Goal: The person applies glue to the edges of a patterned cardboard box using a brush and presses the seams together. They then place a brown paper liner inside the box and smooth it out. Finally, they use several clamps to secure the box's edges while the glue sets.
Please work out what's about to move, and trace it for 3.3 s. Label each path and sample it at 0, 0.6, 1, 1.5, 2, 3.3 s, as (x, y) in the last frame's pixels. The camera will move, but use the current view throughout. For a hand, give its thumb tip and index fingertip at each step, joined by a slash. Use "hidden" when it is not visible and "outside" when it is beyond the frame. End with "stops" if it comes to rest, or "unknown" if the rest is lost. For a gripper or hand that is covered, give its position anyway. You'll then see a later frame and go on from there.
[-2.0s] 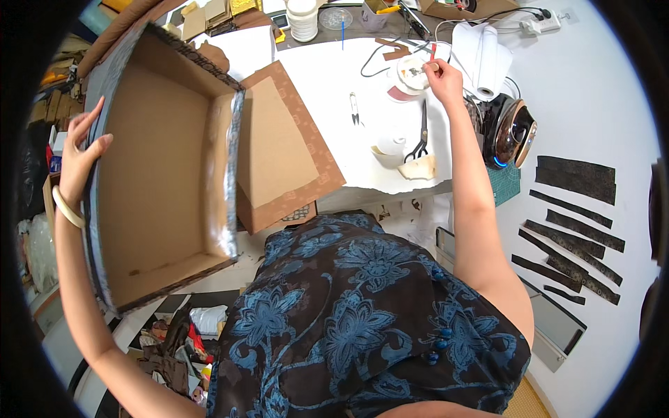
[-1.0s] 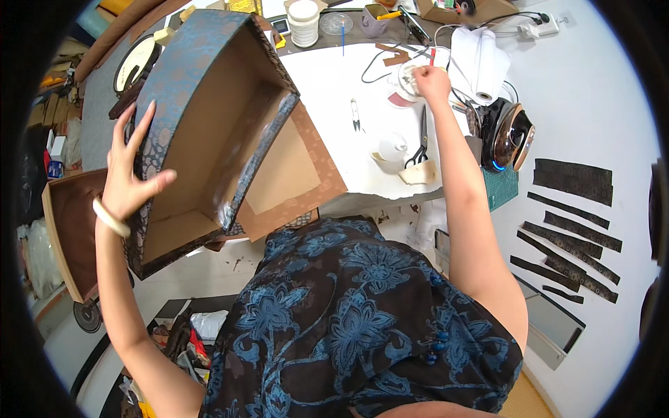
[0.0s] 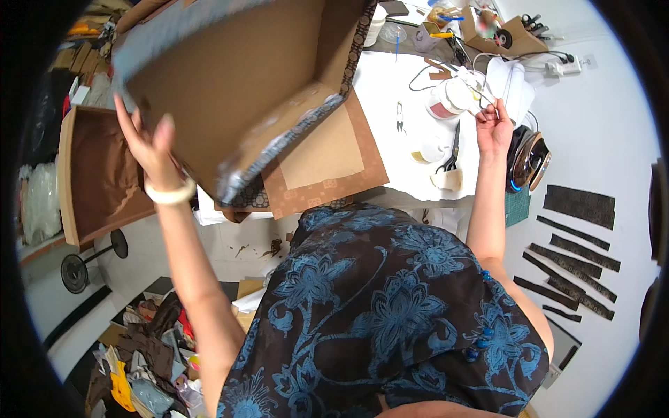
blue patterned cardboard box: (246, 89) (226, 120) (226, 146) stops
small glue brush: (483, 96) (359, 109) (280, 164) (277, 176) (311, 116) (281, 172)
left hand: (176, 117)/(130, 97) outside (261, 27)/outside unknown
right hand: (501, 101)/(496, 101) (381, 97)/(373, 100) (277, 156)/(285, 157) (275, 163)/(282, 162) (312, 108)/(314, 107) (285, 164)/(284, 161)

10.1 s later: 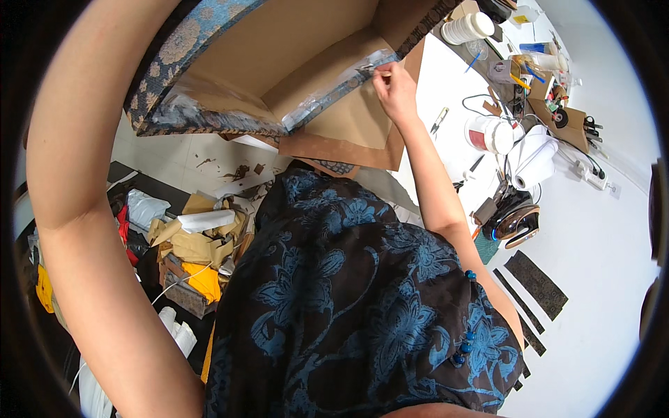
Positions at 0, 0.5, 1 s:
small glue brush: (375, 72) (358, 82) (439, 92)
right hand: (373, 74)/(381, 72) (358, 81)/(365, 80) (439, 92)/(446, 96)

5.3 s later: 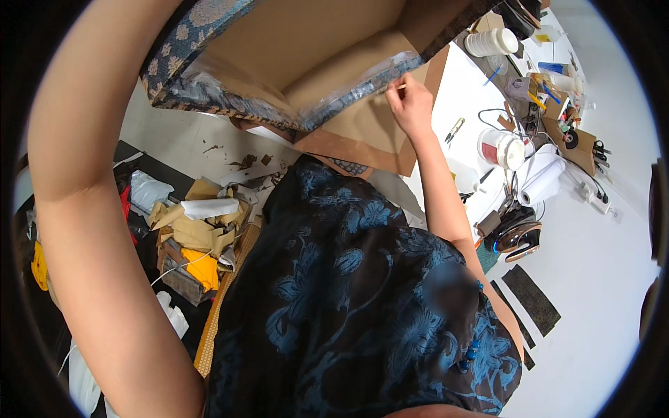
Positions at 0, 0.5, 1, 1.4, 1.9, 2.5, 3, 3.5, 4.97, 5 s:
blue patterned cardboard box: hidden hidden (322, 38) (328, 34) (386, 18) (382, 16) (371, 20) (339, 30) (357, 38) (344, 37)
small glue brush: (389, 89) (404, 63) (321, 86) (324, 81) (544, 163) (515, 148) (525, 151) (352, 63) (411, 75) (416, 79)
right hand: (388, 83)/(397, 85) (396, 64)/(405, 64) (333, 73)/(338, 73) (339, 78)/(341, 77) (550, 164)/(545, 168) (520, 144)/(516, 152) (536, 151)/(528, 151) (332, 76)/(338, 76) (412, 76)/(409, 79) (420, 81)/(415, 84)

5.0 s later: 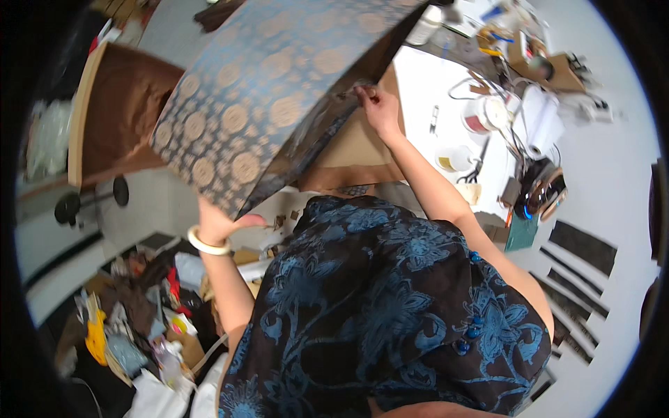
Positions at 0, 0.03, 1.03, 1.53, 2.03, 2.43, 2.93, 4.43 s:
blue patterned cardboard box: (284, 92) (282, 94) (291, 74) (296, 82) (298, 93) (283, 102) (280, 108) (280, 107)
small glue brush: (355, 93) (361, 94) (483, 100) (495, 106) (501, 111) (379, 102) (299, 154) (327, 103)
left hand: (262, 217)/(217, 165) (266, 208)/(238, 172) (256, 17)/outside (301, 23)/outside (316, 34)/outside (287, 19)/outside (301, 5)/outside outside
right hand: (356, 93)/(356, 97) (364, 94)/(363, 98) (483, 94)/(486, 101) (502, 102)/(502, 110) (510, 113)/(510, 117) (393, 98)/(396, 97) (299, 153)/(301, 147) (329, 91)/(330, 88)

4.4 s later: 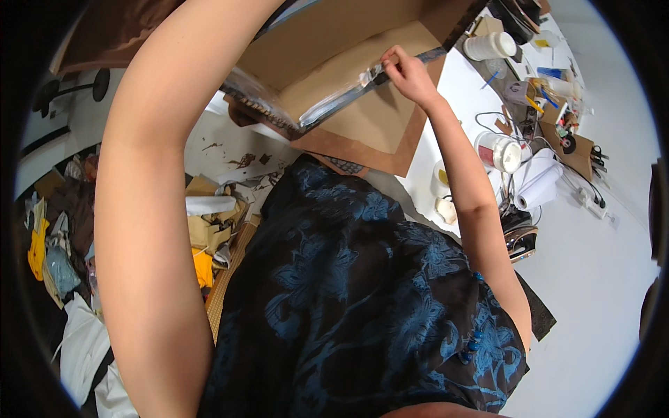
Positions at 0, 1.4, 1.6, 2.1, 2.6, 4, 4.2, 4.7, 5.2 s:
blue patterned cardboard box: (340, 50) (357, 40) (360, 36) (368, 42) (360, 42) (353, 39) (351, 39) hidden hidden
small glue brush: (376, 70) (527, 174) (524, 140) (441, 42) (384, 66) (443, 47) (447, 56) (441, 45) (442, 43)
right hand: (386, 60)/(387, 57) (537, 178)/(536, 175) (530, 149)/(530, 144) (444, 40)/(444, 37) (397, 57)/(396, 58) (452, 48)/(450, 44) (458, 57)/(453, 53) (451, 49)/(448, 45) (447, 49)/(446, 44)

